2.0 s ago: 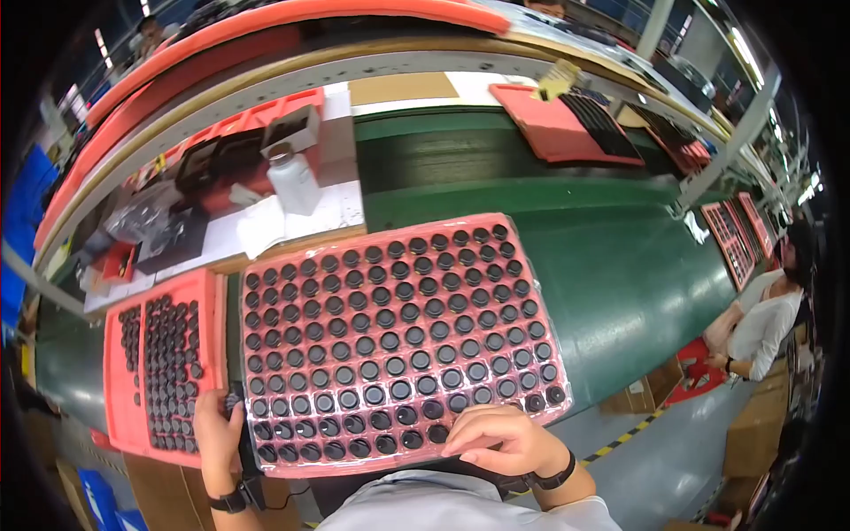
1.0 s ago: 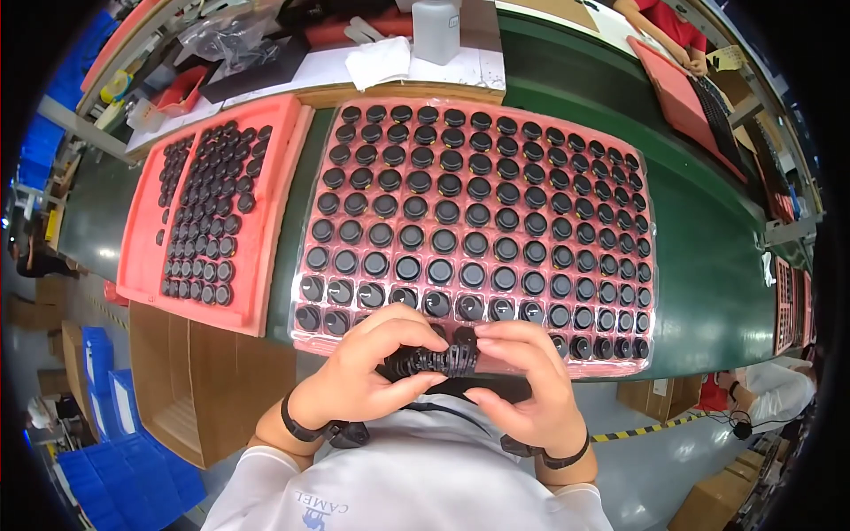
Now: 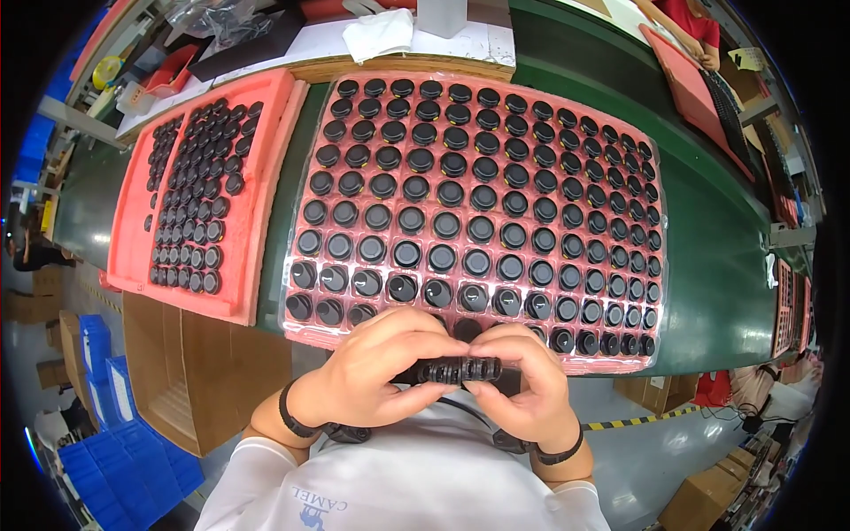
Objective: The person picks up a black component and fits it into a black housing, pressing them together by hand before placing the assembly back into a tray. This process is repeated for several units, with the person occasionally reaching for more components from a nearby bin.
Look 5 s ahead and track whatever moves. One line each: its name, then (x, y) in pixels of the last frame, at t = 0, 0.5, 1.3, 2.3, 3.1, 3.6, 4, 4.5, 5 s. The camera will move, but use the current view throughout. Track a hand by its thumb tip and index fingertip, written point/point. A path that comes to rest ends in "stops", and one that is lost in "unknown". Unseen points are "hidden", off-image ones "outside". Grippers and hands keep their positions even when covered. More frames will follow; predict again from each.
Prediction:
stack of black oval components: (441, 372) (435, 372) (338, 323) (364, 330) (424, 340) (424, 349) (425, 336) (424, 337) (430, 356)
round black housing: (567, 309) (567, 309) (567, 309) (570, 310) (500, 365) (472, 357) (478, 364) (476, 348) (486, 356)
black oval component with white logo: hidden hidden (482, 349) (588, 316) (521, 366) (489, 367) (536, 352) (540, 347) (505, 357)
left hand: (441, 380)/(459, 349) (444, 386)/(457, 349) (346, 344)/(351, 314) (372, 346)/(375, 314) (476, 388)/(461, 343) (470, 392)/(476, 336) (464, 381)/(485, 341) (472, 374)/(471, 317) (484, 393)/(476, 330)
right hand: (470, 385)/(476, 351) (470, 391)/(480, 356) (488, 367)/(495, 336) (580, 335)/(591, 312) (509, 385)/(525, 348) (486, 374)/(499, 349) (544, 358)/(517, 328) (559, 345)/(523, 316) (502, 354)/(505, 322)

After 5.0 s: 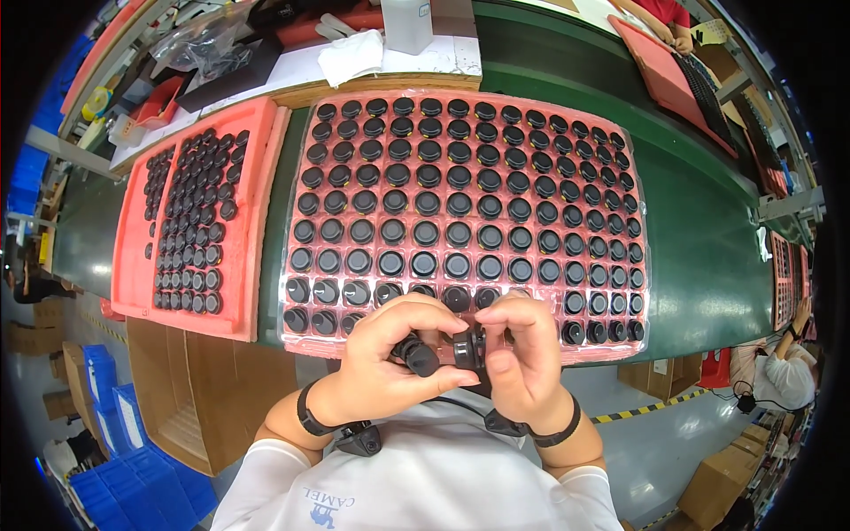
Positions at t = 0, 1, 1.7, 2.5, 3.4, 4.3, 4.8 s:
stack of black oval components: (416, 354) (418, 361) (412, 354) (440, 328) (455, 353) (386, 310) (404, 342)
round black housing: (465, 349) (472, 364) (462, 354) (550, 303) stops
round black housing: (574, 303) (574, 303) (574, 303) (574, 303) (574, 303) (578, 305) (469, 361)
black oval component with white logo: (479, 348) (485, 367) (478, 352) (555, 299) stops
black oval component with white logo: hidden hidden hidden hidden hidden (590, 308) (480, 367)
left hand: (469, 385)/(456, 327) (467, 396)/(469, 338) (464, 394)/(456, 327) (438, 347)/(464, 304) (467, 371)/(486, 316) (423, 338)/(411, 293) (458, 370)/(462, 325)
right hand: (482, 347)/(482, 317) (483, 355)/(481, 329) (479, 387)/(487, 328) (561, 313)/(567, 293) (481, 370)/(491, 333) (582, 314)/(590, 294) (482, 377)/(486, 356)

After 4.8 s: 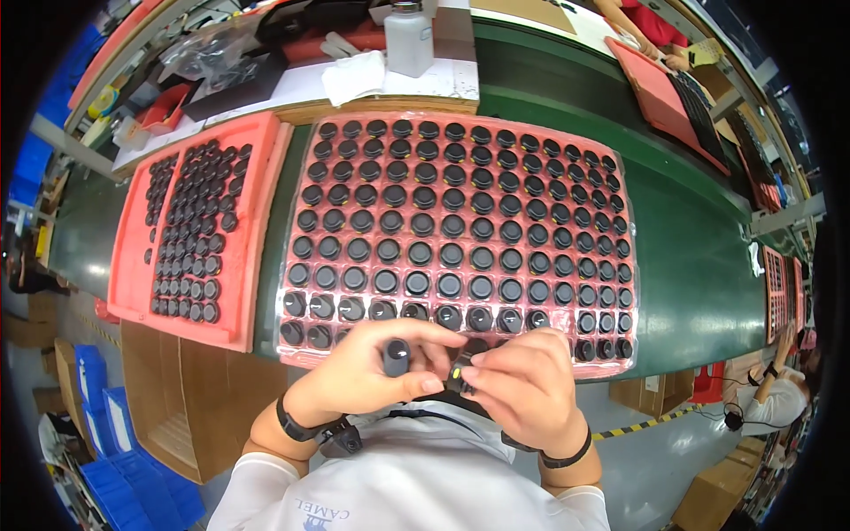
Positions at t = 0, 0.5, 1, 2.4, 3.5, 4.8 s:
stack of black oval components: (396, 357) (394, 368) (380, 354) (402, 377) (399, 365) (444, 357)
round black housing: (458, 376) (448, 370) (437, 359) (459, 374) (456, 362) hidden
black oval component with white logo: (469, 382) (464, 374) (497, 360) (470, 374) (470, 364) hidden
left hand: (447, 384)/(452, 342) (445, 399)/(459, 345) (430, 379)/(444, 333) (445, 396)/(452, 353) (449, 393)/(449, 342) (439, 371)/(462, 346)
right hand: (471, 392)/(474, 371) (456, 386)/(467, 362) (519, 358)/(480, 340) (472, 365)/(461, 344) (461, 386)/(474, 349) (544, 339)/(552, 314)

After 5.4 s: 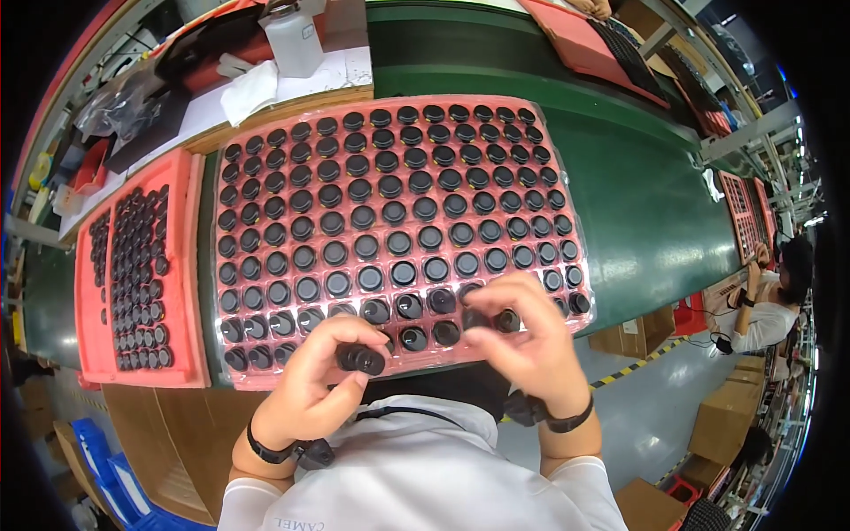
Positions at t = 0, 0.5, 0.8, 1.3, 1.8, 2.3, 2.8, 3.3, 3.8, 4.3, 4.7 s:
stack of black oval components: (360, 358) (368, 365) (369, 363) (350, 368) (345, 365) (355, 377) (355, 381) (354, 381) (349, 373) (349, 360) (372, 350)
round black housing: hidden (534, 284) (454, 357) (393, 365) (385, 361) (399, 371) (400, 372) (402, 373) (399, 364) (463, 310) (536, 284)
black oval component with white logo: (471, 320) (542, 282) (471, 353) (444, 352) (462, 335) (419, 364) (422, 365) (422, 366) (418, 357) (470, 308) (545, 282)
left hand: (365, 377)/(375, 340) (378, 382)/(401, 350) (406, 390)/(412, 340) (394, 396)/(393, 343) (394, 391)/(383, 341) (406, 396)/(387, 347) (409, 399)/(396, 347) (403, 408)/(391, 353) (402, 400)/(385, 343) (388, 382)/(371, 325) (367, 372)/(387, 333)
right hand: (471, 337)/(476, 301) (546, 295)/(549, 274) (471, 362)/(475, 333) (434, 371)/(427, 337) (469, 339)/(443, 301) (399, 375)/(398, 334) (425, 366)/(414, 335) (412, 377)/(402, 341) (407, 390)/(406, 340) (475, 328)/(476, 299) (545, 289)/(549, 274)

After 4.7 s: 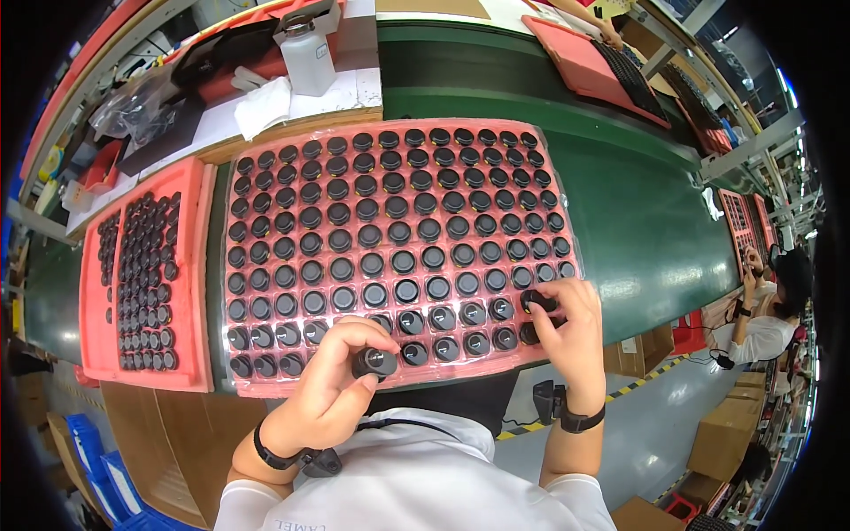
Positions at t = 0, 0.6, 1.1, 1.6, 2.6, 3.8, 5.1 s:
stack of black oval components: (373, 362) (392, 364) (388, 382) (385, 376) (405, 376) (410, 377) (323, 396)
left hand: (368, 383)/(387, 346) (398, 382)/(407, 333) (397, 402)/(397, 348) (397, 397)/(385, 339) (404, 401)/(399, 356) (417, 408)/(409, 360) (316, 359)/(329, 403)
right hand: (541, 308)/(545, 293) (506, 328)/(509, 309) (406, 399)/(403, 360) (407, 390)/(408, 361) (410, 389)/(413, 360) (418, 393)/(435, 360) (568, 310)/(575, 291)

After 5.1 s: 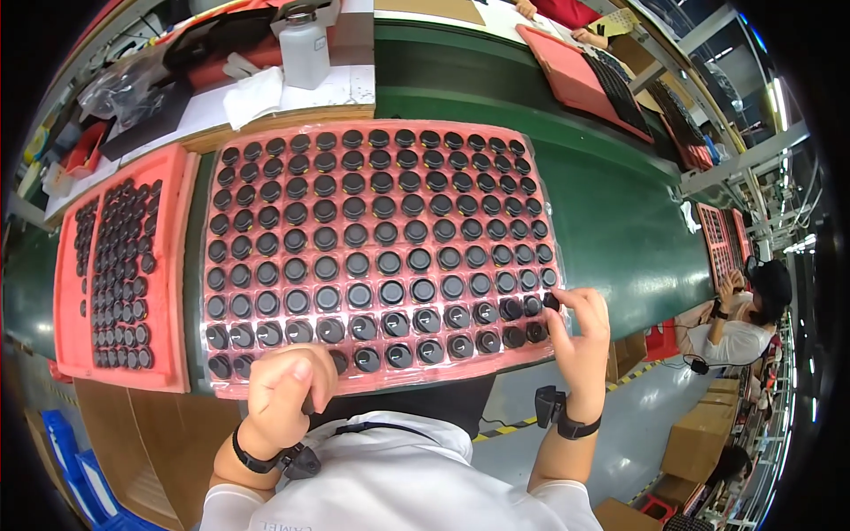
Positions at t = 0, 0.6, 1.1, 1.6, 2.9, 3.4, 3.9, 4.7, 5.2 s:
stack of black oval components: (311, 398) (324, 395) (335, 393) (336, 392) (331, 380) (337, 391) (335, 397) (327, 396) (334, 383)
round black housing: (533, 305) (535, 305) (377, 392) (373, 390) (377, 369) (387, 379) (387, 383) (380, 382) (385, 373)
black oval component with white logo: (551, 301) (545, 304) hidden hidden (433, 358) (394, 374) (397, 381) (390, 381) (396, 372)
left hand: (305, 360)/(316, 405) (317, 363)/(324, 397) (368, 406)/(383, 385) (377, 415)/(382, 371) (378, 393)/(371, 347) (384, 403)/(372, 354) (387, 409)/(374, 361) (380, 406)/(367, 358) (385, 404)/(374, 350)
right hand: (551, 315)/(558, 296) (543, 312)/(548, 294) (407, 403)/(396, 390) (401, 402)/(387, 396) (446, 358)/(428, 327) (391, 380)/(389, 342) (411, 374)/(405, 348) (413, 391)/(398, 348) (395, 387)/(396, 355)

